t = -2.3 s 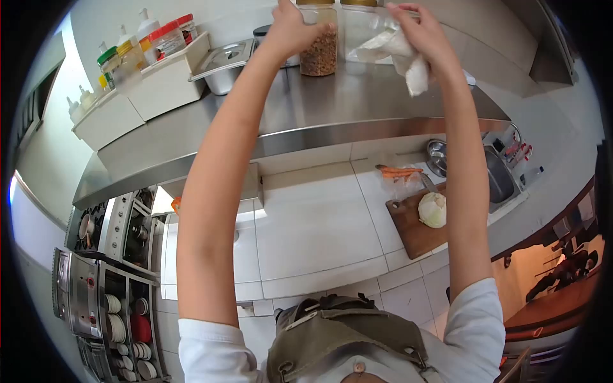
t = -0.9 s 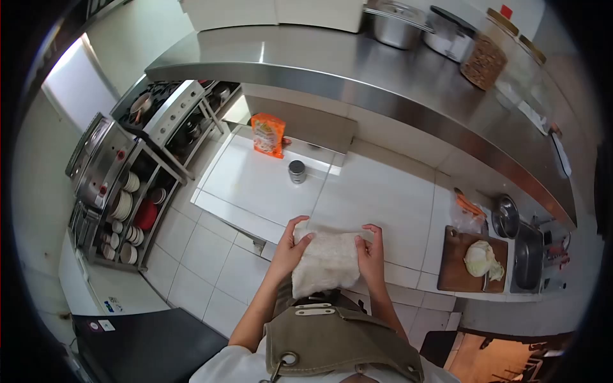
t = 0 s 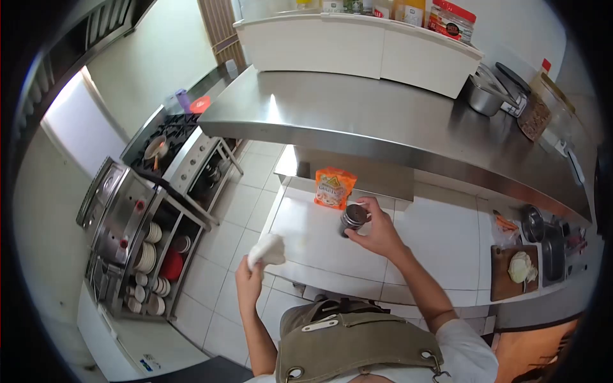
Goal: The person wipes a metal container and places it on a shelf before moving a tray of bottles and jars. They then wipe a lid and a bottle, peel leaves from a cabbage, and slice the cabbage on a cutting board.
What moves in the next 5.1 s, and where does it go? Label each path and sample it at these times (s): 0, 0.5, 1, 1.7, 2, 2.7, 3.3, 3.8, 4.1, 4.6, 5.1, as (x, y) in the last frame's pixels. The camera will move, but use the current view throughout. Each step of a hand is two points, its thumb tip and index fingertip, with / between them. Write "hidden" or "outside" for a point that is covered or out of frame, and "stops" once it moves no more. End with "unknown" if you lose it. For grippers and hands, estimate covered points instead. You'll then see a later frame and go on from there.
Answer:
white cloth: (267, 251) (250, 233) (228, 239) (238, 251) (229, 241) (192, 196) (225, 211) (251, 223) (245, 234) (246, 237) (247, 241)
metal shaker can: (353, 219) (383, 69) (382, 77) stops
orange sugar packet: (333, 189) (333, 189) (333, 189) (293, 226) (268, 250) (254, 209) (261, 211) (372, 62) outside (422, 4) (411, 3)
left hand: (264, 262)/(262, 258) (240, 238)/(243, 234) (222, 246)/(223, 244) (242, 253)/(237, 235) (273, 267)/(268, 235) (227, 241)/(221, 216) (220, 206)/(235, 204) (240, 209)/(220, 201) (237, 218)/(222, 211) (240, 223)/(226, 214) (245, 227)/(230, 215)
right hand: (348, 233)/(358, 203) (374, 73)/(391, 37) (307, 205)/(292, 190) (319, 203)/(296, 192) (267, 232)/(267, 221) (273, 176)/(267, 186) (276, 242)/(276, 200) (382, 88)/(410, 49) (431, 4)/outside (429, 7)/outside (424, 5)/outside

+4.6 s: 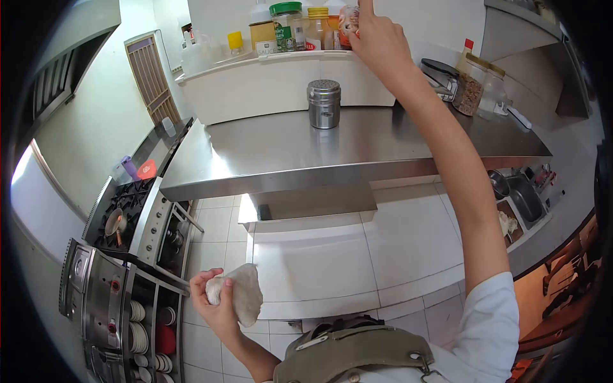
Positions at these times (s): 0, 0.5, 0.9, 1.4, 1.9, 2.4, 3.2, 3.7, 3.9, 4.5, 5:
white cloth: (240, 292) (242, 295) (256, 292) (378, 291) (462, 283) (454, 212) (431, 213) stops
orange sugar packet: (349, 27) (338, 28) (364, 32) stops
wooden cutting board: (509, 226) (509, 226) (509, 226) (509, 226) (509, 226) (509, 226) (509, 226) (505, 221) (502, 224) (496, 234) (491, 239)
kitchen knife: hidden hidden hidden (510, 223) (510, 223) (510, 223) (499, 215) (511, 211) (508, 214) (509, 224) (493, 225)
left hand: (229, 280)/(212, 275) (234, 283)/(216, 275) (254, 286)/(235, 271) (380, 298)/(382, 271) (460, 285)/(458, 278) (452, 215)/(454, 208) (483, 211)/(477, 202) (502, 239)/(491, 225) (494, 233)/(483, 229) (486, 239)/(475, 240) (480, 199)/(475, 193)
right hand: (356, 29)/(367, 14) (351, 27)/(358, 16) (382, 49)/(389, 20) (400, 302)/(394, 290) (482, 279)/(478, 282) (515, 265)/(511, 267) (506, 235)/(507, 228) (521, 229)/(519, 222) (520, 234)/(515, 228) (525, 237)/(523, 236) (518, 227)/(518, 222)

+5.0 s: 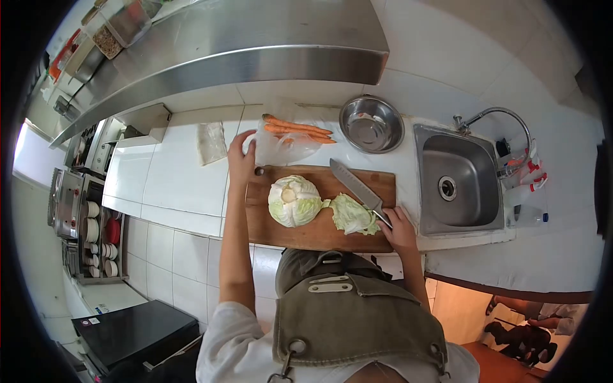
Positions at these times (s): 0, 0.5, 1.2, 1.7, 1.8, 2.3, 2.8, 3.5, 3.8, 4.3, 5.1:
kitchen knife: (361, 192) (347, 184) stops
clear plastic bag: (285, 144) (285, 144) (278, 149) (230, 154) (230, 155) (232, 152) (244, 172) (243, 158) (223, 143) (236, 137) (235, 131)
bunch of carrots: (297, 129) (297, 129) (289, 135) (307, 128) (302, 130) (298, 135) (298, 135) (298, 135) (298, 135) (300, 141) (297, 143)
left hand: (255, 139)/(252, 128) (271, 167)/(273, 164) (267, 169)/(269, 164) (196, 167)/(199, 167) (191, 166)/(193, 167) (218, 179)/(202, 166) (186, 192)/(191, 189) (238, 174)/(239, 162) (257, 145)/(246, 118) (242, 117)/(239, 107) (225, 186)/(227, 180)
right hand: (378, 222)/(386, 212) (347, 154)/(343, 147) (296, 148)/(296, 132) (308, 132)/(308, 116) (303, 137)/(306, 119) (243, 146)/(237, 129) (286, 125)/(273, 128) (269, 142)/(266, 137) (265, 160)/(267, 134) (321, 160)/(321, 146) (315, 163)/(320, 159)

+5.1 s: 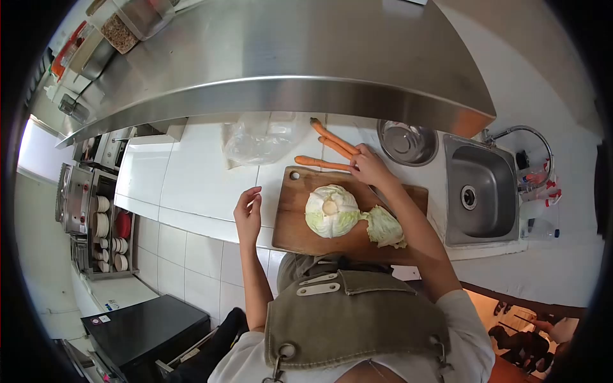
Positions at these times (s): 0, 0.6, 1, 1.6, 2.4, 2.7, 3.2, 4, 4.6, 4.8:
cabbage head: (332, 211) (332, 210) (311, 198) stops
loose cabbage leaf: (385, 227) (385, 227) (383, 226) (406, 219) (420, 224) (419, 229) (418, 230) (407, 238) (385, 221) (388, 217)
bunch of carrots: (330, 149) (338, 136) stops
left hand: (258, 195)/(259, 189) (334, 237)/(316, 195) (314, 220)/(291, 186) (324, 217)/(293, 188) (350, 270)/(352, 254) (349, 263)/(352, 256) (268, 265)/(269, 263) (261, 251)/(258, 246) (309, 214)/(283, 187) (322, 221)/(296, 182)
right hand: (351, 171)/(355, 168) (357, 157)/(363, 148) (388, 234)/(392, 217) (413, 219)/(411, 206) (434, 217)/(429, 207) (435, 224)/(429, 212) (436, 222)/(430, 210) (411, 222)/(414, 212) (387, 203)/(389, 190) (371, 207)/(371, 193)

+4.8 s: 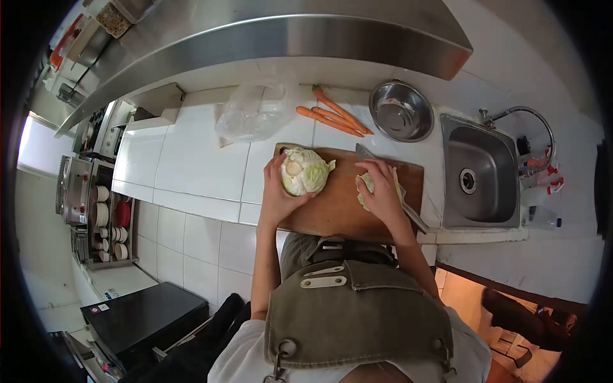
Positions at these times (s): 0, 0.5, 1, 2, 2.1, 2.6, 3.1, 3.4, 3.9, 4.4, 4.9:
cabbage head: (304, 172) (313, 179) (310, 183) (314, 181) (315, 179) (315, 177) (313, 178) (312, 177) (316, 177) (318, 194) (315, 205)
large outer cabbage leaf: hidden hidden hidden hidden hidden hidden hidden hidden (316, 149) (336, 158) (330, 173)
left hand: (311, 195)/(283, 155) (313, 204)/(309, 165) (274, 169)/(300, 176) (303, 191)/(292, 157) (302, 185)/(287, 155) (300, 179)/(292, 161) (304, 161)/(302, 155) (306, 147)/(304, 147) (320, 181)/(285, 153) (321, 214)/(287, 167) (317, 225)/(291, 184)
right hand: (361, 180)/(361, 165) (328, 193)/(329, 165) (321, 189)/(324, 157) (343, 185)/(343, 179) (343, 185)/(345, 179) (342, 188)/(340, 171) (313, 182)/(321, 156) (317, 165)/(326, 151) (328, 145)/(331, 140) (352, 143)/(356, 132) (330, 180)/(326, 155)

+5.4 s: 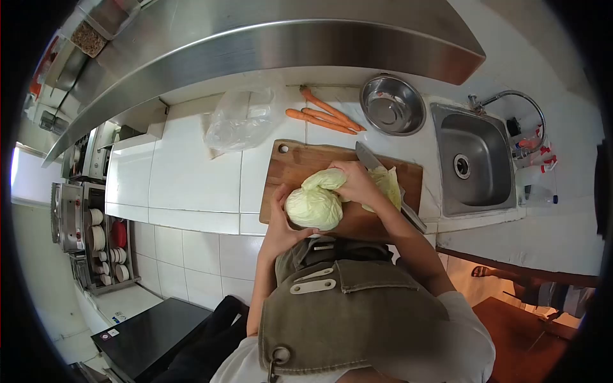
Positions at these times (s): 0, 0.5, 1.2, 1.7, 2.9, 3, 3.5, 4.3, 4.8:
cabbage head: (314, 208) (312, 199) (313, 201) (272, 196) (276, 193) (281, 194) (343, 210) (353, 205) (352, 200)
large outer cabbage leaf: (327, 179) (329, 188) (332, 167) (343, 175) (343, 178) (343, 178) hidden hidden hidden
left hand: (318, 231)/(286, 186) (328, 212)/(288, 183) (324, 215)/(284, 185) (240, 196)/(281, 184) (241, 204)/(282, 181) (244, 205)/(286, 184) (295, 202)/(339, 192) (353, 216)/(332, 196) (358, 214)/(331, 198)
right hand: (325, 188)/(326, 176) (328, 188)/(326, 176) (329, 178)/(328, 160) (344, 183)/(347, 161) (333, 241)/(316, 212) (333, 242)/(320, 211) (360, 244)/(361, 191) (368, 216)/(379, 183) (376, 206)/(379, 197)

